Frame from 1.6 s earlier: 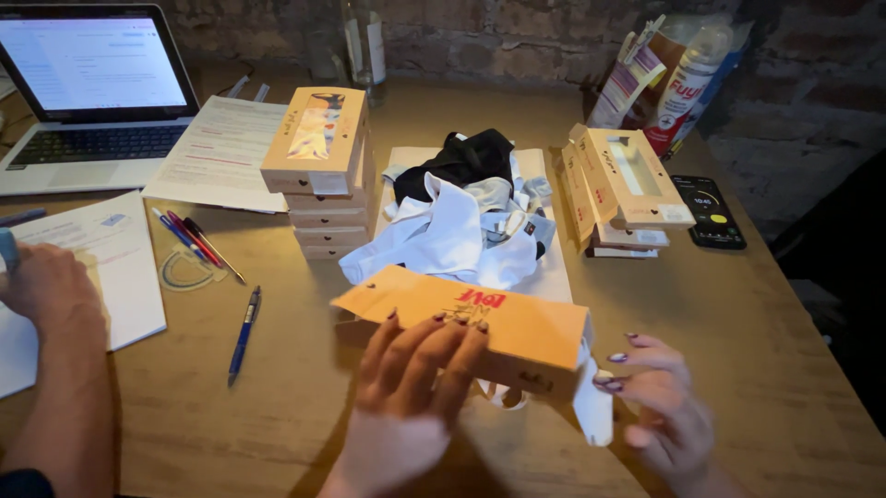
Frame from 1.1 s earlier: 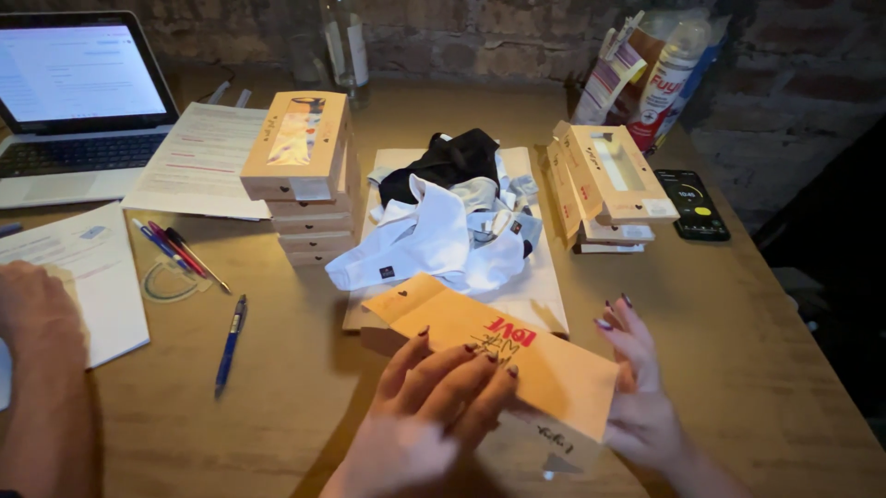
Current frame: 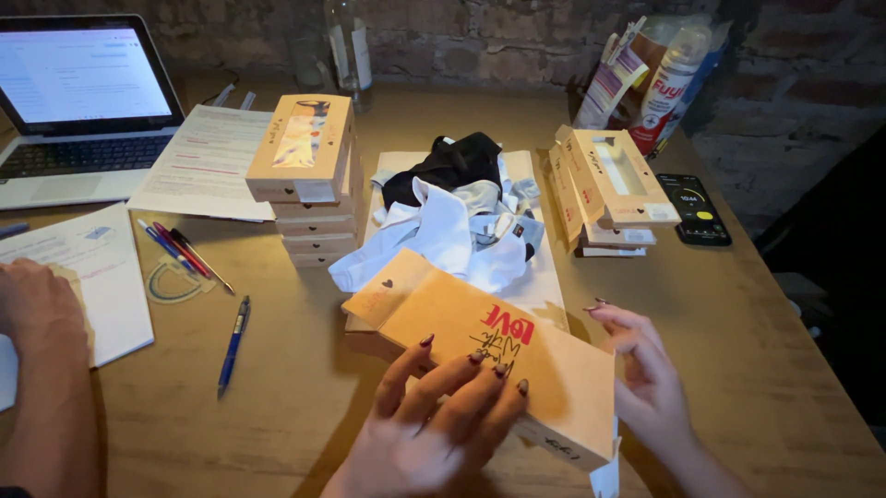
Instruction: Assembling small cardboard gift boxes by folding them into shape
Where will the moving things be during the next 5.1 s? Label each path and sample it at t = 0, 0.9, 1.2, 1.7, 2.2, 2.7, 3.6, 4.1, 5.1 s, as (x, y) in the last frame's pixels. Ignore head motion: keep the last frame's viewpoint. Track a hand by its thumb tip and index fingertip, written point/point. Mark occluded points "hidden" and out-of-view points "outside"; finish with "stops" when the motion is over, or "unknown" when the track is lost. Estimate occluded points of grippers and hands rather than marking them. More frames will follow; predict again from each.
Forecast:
kraft cardboard gift box with window: (491, 357) (468, 346) (479, 354) (505, 340) (527, 382) (526, 384) (534, 383) (575, 361) (524, 363)
left hand: (504, 392)/(515, 389) (492, 382)/(499, 360) (525, 388)/(515, 372) (456, 368)/(439, 338) (496, 406)/(501, 381) (487, 395)/(502, 390) (488, 388)/(451, 318) (483, 421)/(462, 353) (481, 440)/(481, 456)
right hand: (598, 370)/(602, 370) (592, 406)/(576, 409) (572, 421)/(571, 425) (657, 403)/(649, 338) (560, 402)/(548, 353) (557, 392)/(557, 349) (570, 390)/(551, 348) (624, 405)/(650, 343) (644, 425)/(606, 354)

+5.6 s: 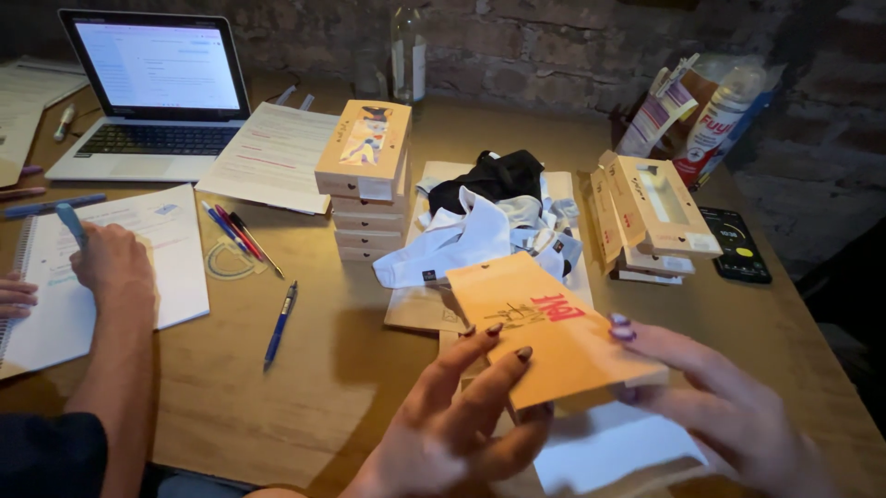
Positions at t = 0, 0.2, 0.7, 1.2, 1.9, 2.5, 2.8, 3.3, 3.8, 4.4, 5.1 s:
kraft cardboard gift box with window: (554, 346) (555, 346) (562, 357) (565, 358) (585, 369) (559, 343) (554, 339) (571, 345) (574, 408) (594, 417) (604, 433)
left hand: (551, 438)/(538, 414) (535, 396)/(551, 411) (557, 428)/(552, 408) (560, 446)/(585, 458) (563, 453)/(578, 447) (561, 431)/(559, 418) (535, 405)/(576, 438) (484, 359)/(456, 289) (554, 435)/(511, 312) (563, 439)/(563, 374) (550, 412)/(557, 383)
right hand: (655, 454)/(630, 394) (703, 426)/(653, 380) (643, 435)/(669, 389) (656, 443)/(663, 388) (705, 430)/(697, 380) (729, 451)/(693, 360) (670, 358)/(615, 290) (617, 387)/(615, 310) (601, 428)/(595, 396) (657, 439)/(662, 383) (679, 446)/(645, 408)

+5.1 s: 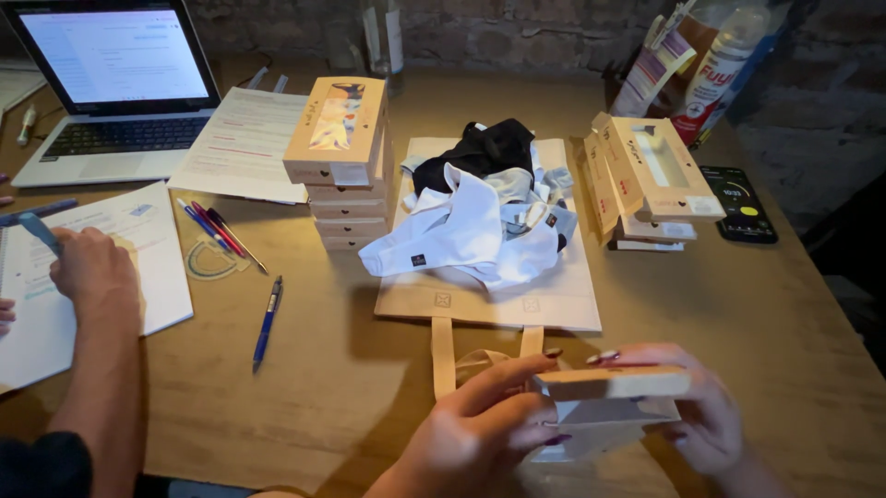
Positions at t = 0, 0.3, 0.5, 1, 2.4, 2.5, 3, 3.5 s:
kraft cardboard gift box with window: (602, 412) (609, 415) (611, 412) (589, 411) (826, 364) (825, 357) (815, 368) (815, 368)
left hand: (543, 399)/(551, 366) (546, 428)/(537, 409) (544, 430)/(518, 394) (542, 425)/(557, 396) unknown
right hand: (678, 428)/(642, 388) (718, 441)/(737, 408) (691, 434)/(671, 418) (687, 429)/(665, 412) (848, 358)/(860, 345) (859, 361)/(873, 337) (671, 472)/(677, 462) (681, 466)/(681, 451)

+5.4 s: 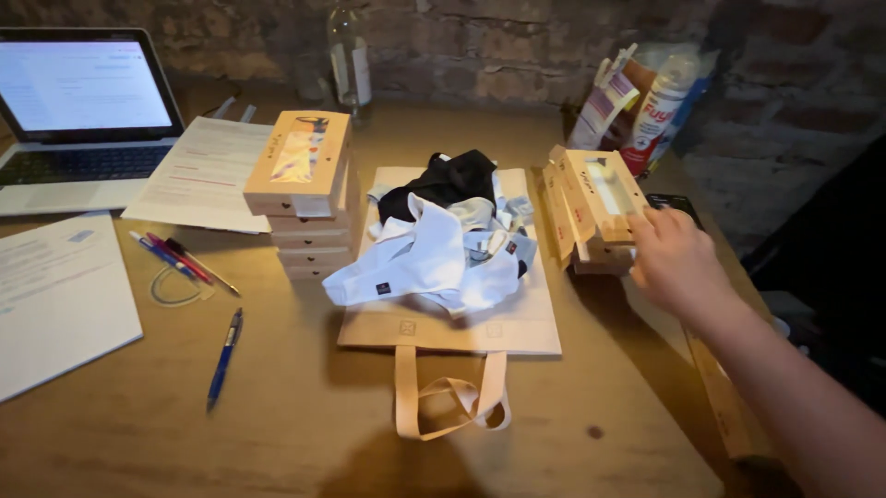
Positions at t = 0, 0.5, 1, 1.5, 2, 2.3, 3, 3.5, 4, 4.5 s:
kraft cardboard gift box with window: (605, 194) (606, 194) (612, 139) (503, 273) (495, 364) (555, 390) (545, 416) (536, 410) (559, 415) (545, 412)
right hand: (639, 270)/(634, 217) (631, 248)/(631, 236) (713, 155)/(716, 163) (593, 353)/(595, 323) (596, 435)/(600, 358) (660, 400)/(611, 380) (681, 459)/(692, 466) (622, 458)/(598, 451) (672, 436)/(710, 445) (656, 445)/(626, 451)

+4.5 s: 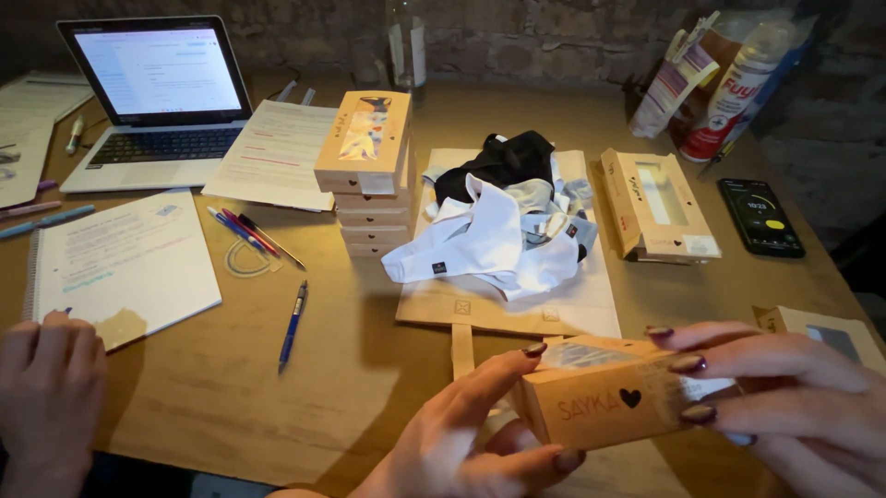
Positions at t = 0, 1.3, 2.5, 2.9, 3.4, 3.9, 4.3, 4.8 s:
kraft cardboard gift box with window: (609, 390) (614, 397) (608, 401) (613, 407) (596, 383) (601, 342) (631, 341) (620, 401)
left hand: (553, 442)/(562, 452) (542, 491)/(537, 378) (548, 459)/(536, 374) (549, 473)/(535, 379) (545, 451)/(559, 438) (566, 445)/(579, 415) (492, 379)/(516, 345) (540, 435)/(547, 378)
right hand: (742, 425)/(708, 428) (739, 425)/(677, 419) (706, 446)/(669, 407) (703, 455)/(683, 444) (808, 404)/(747, 296) (646, 344)/(630, 295) (667, 380)/(691, 320) (642, 449)/(688, 382)

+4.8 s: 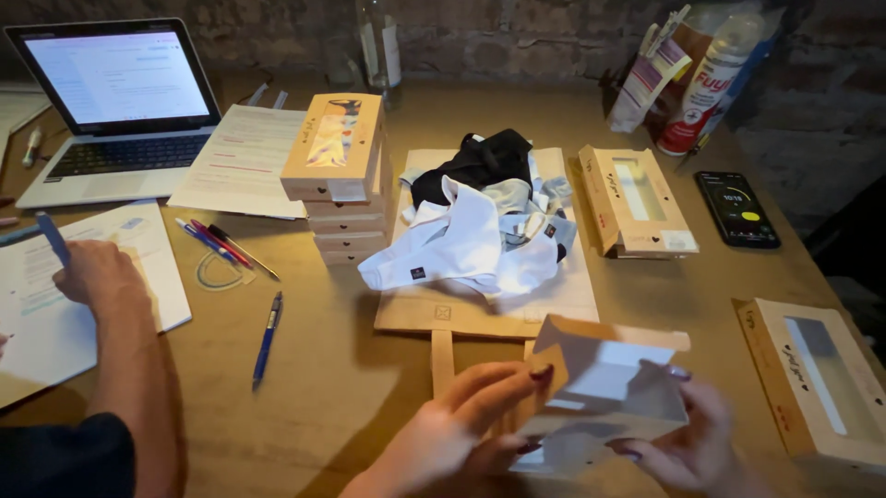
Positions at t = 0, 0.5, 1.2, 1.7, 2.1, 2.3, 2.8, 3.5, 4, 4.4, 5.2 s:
kraft cardboard gift box with window: (602, 401) (596, 417) (611, 435) (607, 443) (602, 442) (597, 439) (598, 438) (594, 433) (589, 432) (589, 432) (587, 419)
left hand: (521, 440)/(527, 382) (526, 442)/(534, 393) (541, 464)/(564, 424) (552, 451)/(537, 388) (548, 450)/(555, 406) (542, 453)/(562, 410) (534, 449)/(560, 422) (528, 442)/(569, 428) (529, 436)/(569, 427) (536, 436)/(570, 423) (483, 473)/(484, 411)
right hand: (626, 447)/(669, 378) (626, 453)/(631, 406) (636, 493)/(662, 416) (709, 471)/(650, 408) (691, 461)/(659, 446) (690, 464)/(661, 451) (644, 468)/(658, 446) (633, 464)/(643, 452) (623, 467)/(636, 448) (623, 465)/(638, 449) (765, 465)/(701, 362)

